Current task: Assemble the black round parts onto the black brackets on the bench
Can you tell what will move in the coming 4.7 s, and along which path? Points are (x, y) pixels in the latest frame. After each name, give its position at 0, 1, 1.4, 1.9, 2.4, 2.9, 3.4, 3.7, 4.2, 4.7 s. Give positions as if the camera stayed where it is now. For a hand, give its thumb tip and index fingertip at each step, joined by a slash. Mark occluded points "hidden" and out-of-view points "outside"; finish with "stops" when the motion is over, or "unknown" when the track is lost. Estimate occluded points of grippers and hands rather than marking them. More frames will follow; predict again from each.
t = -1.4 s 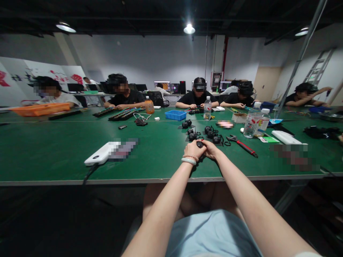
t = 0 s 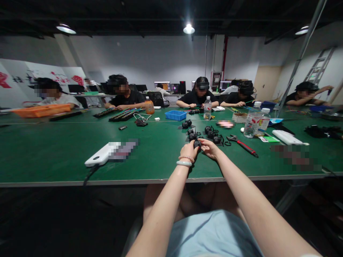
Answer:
black round part on bracket: (197, 144) (194, 146) (188, 145) (182, 140) (180, 136) (181, 130) stops
left hand: (199, 147)/(195, 141) (209, 159)/(199, 152) (204, 156)/(194, 152) (194, 148)/(189, 146) (188, 142)/(186, 140) (187, 137)/(185, 136) (185, 137)/(184, 134) (184, 137)/(184, 134) (184, 137)/(181, 136) (191, 141)/(194, 133)

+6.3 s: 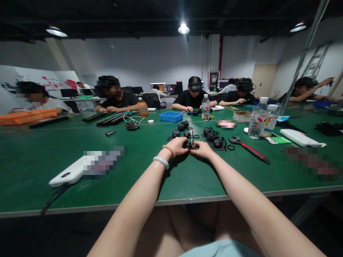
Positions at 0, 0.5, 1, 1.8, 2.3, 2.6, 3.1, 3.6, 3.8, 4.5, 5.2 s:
left hand: (188, 150)/(188, 143) (189, 150)/(190, 143) (190, 150)/(191, 143) (190, 150)/(191, 142) (192, 149)/(193, 142) (191, 147)/(192, 142) (193, 146)/(193, 143) (193, 152)/(193, 137) (196, 154)/(194, 136) (195, 153)/(195, 142) (195, 153)/(194, 141)

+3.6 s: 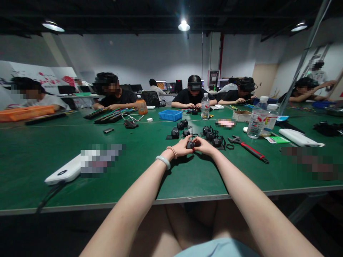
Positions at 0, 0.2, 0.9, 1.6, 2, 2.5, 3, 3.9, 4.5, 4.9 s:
right hand: (195, 150)/(193, 144) (195, 149)/(193, 144) (197, 150)/(192, 143) (196, 147)/(195, 139) (197, 147)/(194, 137) (198, 145)/(195, 135) (197, 141)/(198, 135) (197, 146)/(194, 140) stops

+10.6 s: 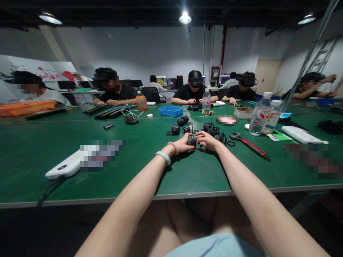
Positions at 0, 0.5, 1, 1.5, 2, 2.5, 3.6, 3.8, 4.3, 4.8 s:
right hand: (196, 141)/(196, 136) (198, 146)/(195, 138) (197, 146)/(195, 138) (197, 146)/(195, 138) (196, 144)/(194, 138) (195, 141)/(195, 141) (196, 143)/(195, 137) (196, 146)/(195, 138) (197, 147)/(194, 139) (200, 148)/(196, 143)

